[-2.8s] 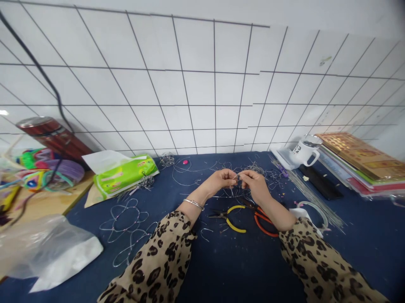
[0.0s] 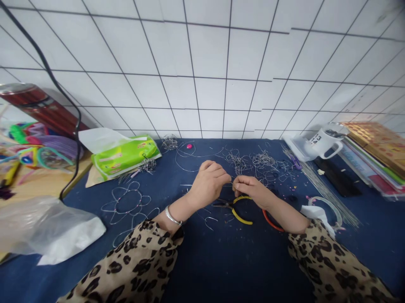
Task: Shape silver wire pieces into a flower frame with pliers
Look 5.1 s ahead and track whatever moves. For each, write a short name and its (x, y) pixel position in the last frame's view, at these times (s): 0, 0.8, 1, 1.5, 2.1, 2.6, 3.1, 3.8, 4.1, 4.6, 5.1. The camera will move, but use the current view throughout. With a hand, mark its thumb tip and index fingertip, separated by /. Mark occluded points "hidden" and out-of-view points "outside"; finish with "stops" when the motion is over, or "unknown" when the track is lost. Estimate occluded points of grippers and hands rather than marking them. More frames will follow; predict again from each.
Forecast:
red-handled scissors: (267, 215) (267, 215) (265, 207) (267, 206) (284, 227) (265, 211) (264, 207) (261, 209) stops
short silver wire piece: (232, 182) (237, 183) (236, 184) (234, 181) (235, 182) (237, 186) (238, 190) (238, 196) (238, 199) stops
left hand: (223, 178)/(230, 183) (228, 181)/(233, 183) (229, 182)/(234, 183) (229, 181)/(233, 180) (227, 183)/(233, 182) (229, 187)/(237, 186) (234, 188)/(239, 187) (241, 193)/(239, 195) (241, 197)/(240, 198) stops
right hand: (236, 186)/(235, 191) (253, 190)/(251, 193) (275, 216)/(269, 200) (281, 217)/(269, 198) (276, 229)/(271, 208) (260, 213)/(262, 197) (259, 212)/(260, 197) (257, 218)/(256, 201) (256, 221)/(254, 203) (256, 218)/(255, 203) (255, 216)/(257, 204)

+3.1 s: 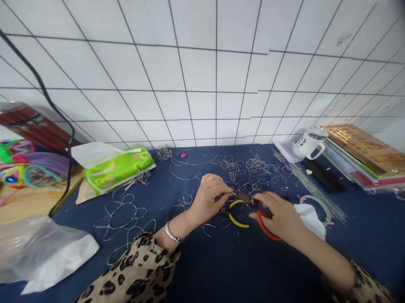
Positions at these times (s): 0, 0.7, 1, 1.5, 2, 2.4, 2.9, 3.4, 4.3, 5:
red-handled scissors: (258, 209) (255, 211) (255, 213) (255, 213) (255, 212) (254, 214) (254, 215) (255, 214) (275, 218) (275, 203)
short silver wire piece: (232, 194) (233, 200) (232, 203) (232, 204) (231, 204) (232, 204) (232, 205) (234, 203) (232, 186) (225, 177)
left hand: (229, 193)/(233, 192) (235, 197)/(233, 199) (236, 200)/(234, 202) (235, 201)/(234, 204) (233, 201)/(234, 204) (233, 203)/(233, 205) (234, 203)/(234, 207) (234, 202)/(232, 205) (226, 185)/(225, 187) (222, 181)/(223, 180)
right hand: (253, 214)/(254, 199) (252, 219)/(250, 204) (251, 223)/(248, 205) (251, 219)/(249, 205) (250, 218)/(251, 207) (249, 230)/(248, 207) (248, 222)/(252, 211) (250, 217)/(253, 209) (252, 193)/(248, 185) (233, 179)/(230, 182)

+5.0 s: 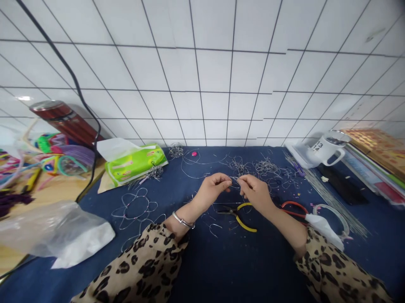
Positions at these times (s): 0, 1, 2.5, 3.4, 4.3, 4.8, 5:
left hand: (231, 182)/(232, 182) (228, 178)/(230, 181) (222, 179)/(225, 178) (225, 175)/(228, 176) (227, 181)/(231, 179) (227, 187)/(235, 184) (227, 186)/(235, 185)
right hand: (242, 181)/(239, 184) (240, 183)/(235, 178) (237, 189)/(234, 181) (242, 186)/(240, 171) (244, 183)/(238, 181) (244, 181)/(238, 175) (236, 193)/(231, 180)

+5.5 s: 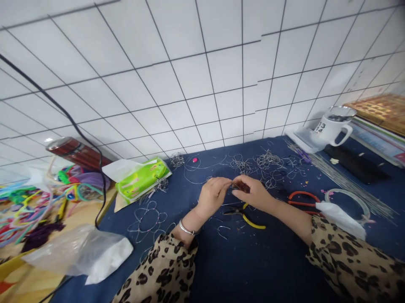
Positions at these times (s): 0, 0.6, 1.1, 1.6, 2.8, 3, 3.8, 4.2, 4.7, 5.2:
short silver wire piece: (233, 183) (233, 185) (228, 175) (224, 173) (229, 177) (228, 176) (232, 183) (233, 184) (232, 175) (229, 173)
left hand: (228, 185)/(232, 183) (228, 188)/(234, 183) (218, 179)/(219, 183) (217, 174)/(218, 177) (223, 178)/(224, 178) (220, 178)/(223, 178) (230, 186)/(232, 180) (230, 185)/(232, 180) (226, 182)/(228, 179) (221, 179)/(221, 176)
right hand: (235, 192)/(233, 186) (236, 188)/(236, 188) (239, 186)/(240, 189) (236, 191)/(233, 188) (239, 185)/(235, 185) (239, 185)/(236, 184) (237, 184)/(232, 186) (236, 189)/(236, 191) (241, 180)/(240, 183) (242, 178)/(238, 177)

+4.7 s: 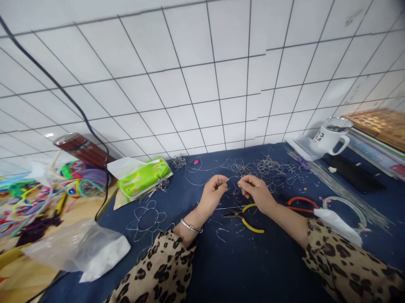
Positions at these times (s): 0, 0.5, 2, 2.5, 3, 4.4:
left hand: (227, 184)/(229, 181) (222, 181)/(223, 178) (216, 248)/(221, 238) (223, 243)/(229, 227) (227, 242)/(231, 220) (187, 202)/(192, 205)
right hand: (241, 183)/(240, 186) (243, 181)/(238, 180) (268, 178)/(266, 177) (241, 201)/(235, 191) (250, 183)/(248, 179) (259, 218)/(252, 211)

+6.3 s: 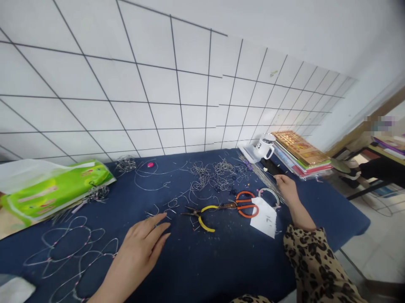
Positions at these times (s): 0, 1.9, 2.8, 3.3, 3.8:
left hand: (166, 236)/(171, 225) (102, 230)/(101, 222) unknown

